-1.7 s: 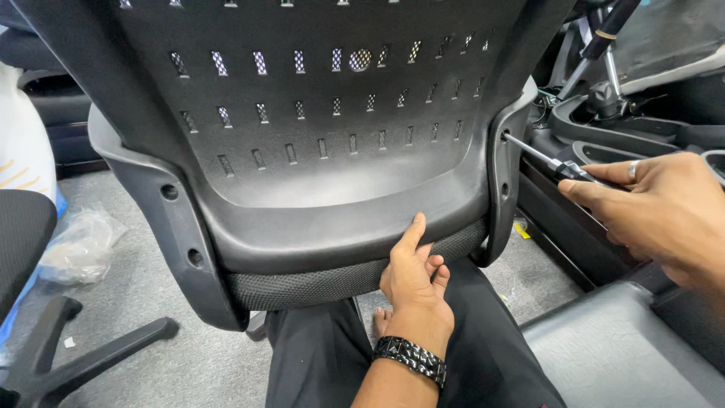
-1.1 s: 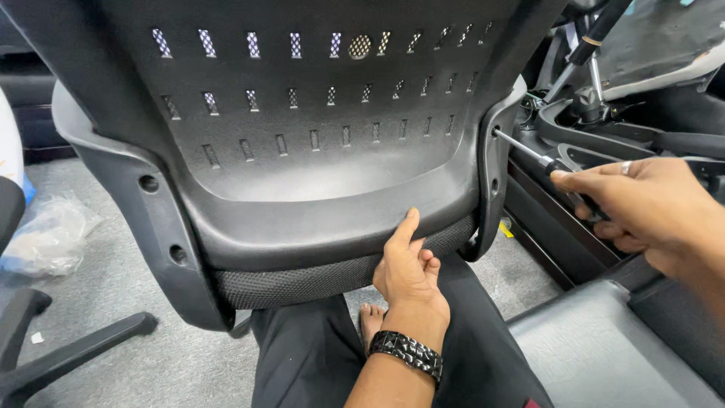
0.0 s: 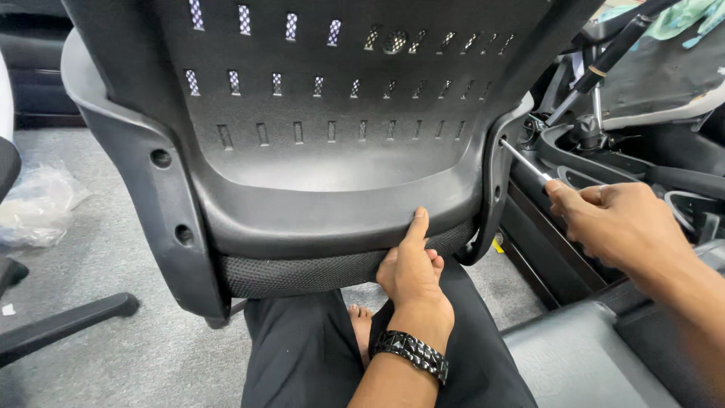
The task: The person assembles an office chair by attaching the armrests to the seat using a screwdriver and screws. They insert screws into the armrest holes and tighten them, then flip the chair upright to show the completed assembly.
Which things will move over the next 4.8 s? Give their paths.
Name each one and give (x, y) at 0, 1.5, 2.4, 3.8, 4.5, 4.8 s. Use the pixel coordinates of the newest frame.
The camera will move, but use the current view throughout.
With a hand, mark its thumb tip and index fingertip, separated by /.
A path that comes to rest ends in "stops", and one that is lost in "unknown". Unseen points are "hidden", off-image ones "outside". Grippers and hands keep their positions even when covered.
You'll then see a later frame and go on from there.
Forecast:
black office chair with slotted backrest: (328, 134) (352, 157) (315, 147) stops
black-handled screwdriver: (549, 184) (566, 206) (645, 319) (556, 395) (559, 399) (561, 399)
left hand: (420, 211)/(426, 231) (470, 199)/(480, 213) (640, 284)/(641, 299) (549, 352)/(563, 364) (563, 355)/(572, 367) (562, 355)/(572, 366)
right hand: (558, 191)/(567, 221) (564, 197)/(550, 228) (675, 333)/(631, 339) outside outside outside

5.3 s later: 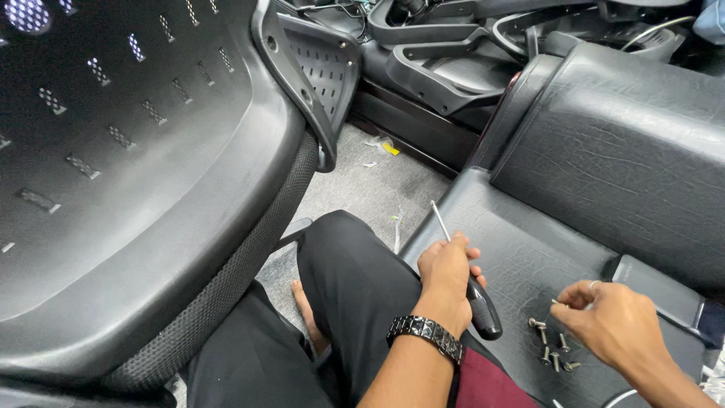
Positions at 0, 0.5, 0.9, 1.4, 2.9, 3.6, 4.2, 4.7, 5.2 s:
black office chair with slotted backrest: (119, 164) (119, 164) (119, 164) (119, 164) (176, 150) (191, 126) (193, 125) (206, 121) (232, 116)
black-handled screwdriver: (468, 279) (486, 262) (479, 233) (463, 229) outside (109, 303) (132, 296) (87, 345) (45, 370)
silver screw: (557, 303) (529, 212) (524, 180) (507, 167) hidden (221, 276) (224, 264) (220, 259) (167, 272)
left hand: (462, 238)/(465, 248) (513, 209)/(511, 220) (504, 181)/(507, 185) (485, 166)/(490, 172) outside (138, 243)/(108, 259) (177, 236)/(175, 272) (130, 275)/(143, 301) (84, 300)/(76, 344)
right hand: (558, 310)/(565, 305) (532, 222)/(535, 207) (528, 189)/(528, 164) (510, 175)/(520, 127) (182, 300)/(198, 299) (225, 265)/(230, 272) (235, 249)/(235, 257) (225, 246)/(231, 251) (167, 257)/(181, 263)

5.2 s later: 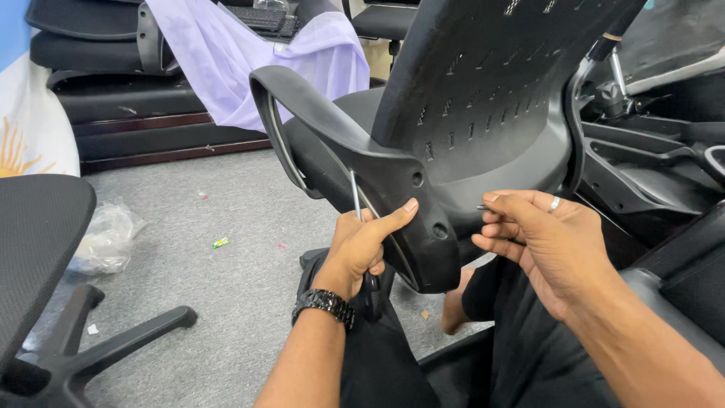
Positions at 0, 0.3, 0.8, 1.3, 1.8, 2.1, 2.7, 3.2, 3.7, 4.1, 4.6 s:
black office chair with slotted backrest: (436, 136) (443, 135) (472, 131) (482, 129) (505, 137) (502, 150) (509, 149) (510, 142) (507, 128) (510, 135) (515, 144)
black-handled screwdriver: (362, 236) (334, 232) (350, 208) (365, 232) (377, 243) (380, 258) (383, 273) stops
silver screw: (483, 207) (490, 204) (434, 175) (438, 183) (468, 198) (470, 197) (461, 198) (456, 201) stops
left hand: (411, 204)/(381, 229) (381, 200)/(352, 236) (381, 147)/(368, 201) (398, 164)/(392, 232) (410, 168)/(408, 241) (413, 178)/(414, 248) (408, 189)/(414, 264) (401, 190)/(407, 265) stops
right hand: (496, 197)/(492, 206) (505, 193)/(497, 202) (441, 185)/(441, 179) (442, 192)/(443, 184) (482, 209)/(473, 198) (482, 211)/(475, 200) (484, 215)/(472, 198) (460, 217)/(453, 197) (465, 219)/(469, 165) (473, 213)/(482, 116) (470, 216)/(487, 116)

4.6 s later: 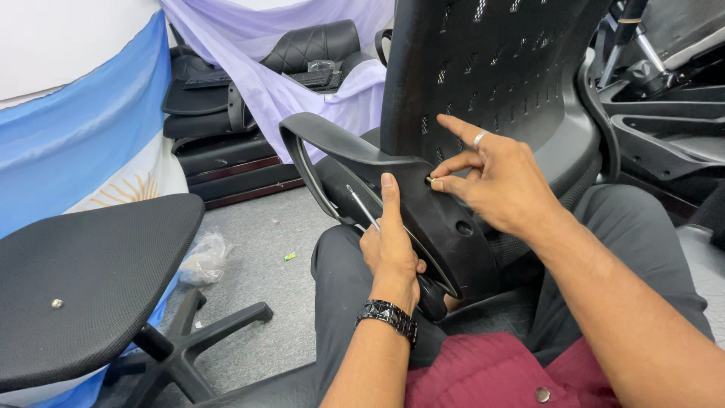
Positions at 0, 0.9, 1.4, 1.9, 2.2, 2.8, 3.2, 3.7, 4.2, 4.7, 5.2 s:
black-handled screwdriver: (382, 235) (380, 234) (376, 237) (351, 207) (481, 185) (498, 211) (491, 209) (486, 220) (494, 216) (492, 207) (500, 189)
left hand: (386, 174)/(403, 228) (385, 174)/(401, 228) (375, 177)/(391, 230) (350, 160)/(376, 186) (374, 154)/(359, 186) (382, 145)/(386, 171) (381, 145)/(382, 173) (385, 155)/(383, 170) (391, 155)/(386, 170) (391, 151)/(383, 164) (391, 148)/(384, 160)
right hand: (439, 186)/(440, 115) (427, 178)/(431, 169) (420, 178)/(424, 170) (426, 212)/(425, 204) (503, 205)/(494, 187) (524, 225)/(518, 213) (514, 233)/(520, 212) (503, 227)/(524, 240) (507, 227)/(535, 231) (495, 220)/(529, 210) (516, 207)/(539, 186)

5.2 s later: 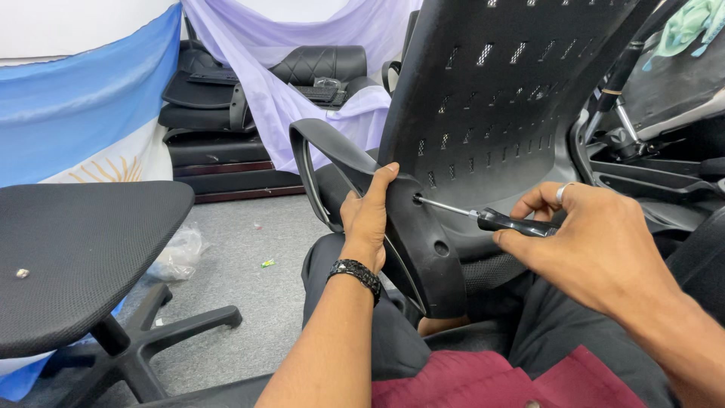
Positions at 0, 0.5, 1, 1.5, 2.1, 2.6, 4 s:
black office chair with slotted backrest: (447, 170) (441, 161) (437, 155) (436, 157) (434, 161) (433, 157) (428, 158)
black-handled screwdriver: (489, 219) (478, 205) (481, 187) (478, 197) (474, 202) (474, 202) (468, 207)
left hand: (393, 168)/(383, 178) (389, 158)/(370, 181) (396, 154)/(356, 160) (397, 159)/(334, 151) (395, 159)/(333, 152) (395, 157)/(332, 150) (384, 161)/(323, 152)
right hand: (502, 237)/(524, 221) (485, 214)/(503, 203) (498, 198)/(507, 179) (484, 204)/(503, 193) (485, 208)/(502, 195) (482, 215)/(491, 197) (481, 220)/(485, 200)

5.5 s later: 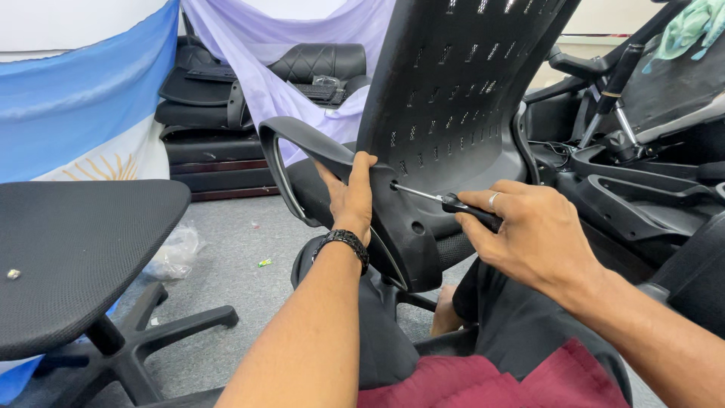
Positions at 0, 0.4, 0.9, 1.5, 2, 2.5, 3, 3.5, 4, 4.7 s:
right hand: (463, 218)/(460, 191) (466, 204)/(471, 218) (456, 220)/(468, 204) (470, 224)/(479, 206) (461, 221)/(472, 216) (463, 217)/(472, 224) (453, 223)/(478, 209) (452, 214)/(484, 208) stops

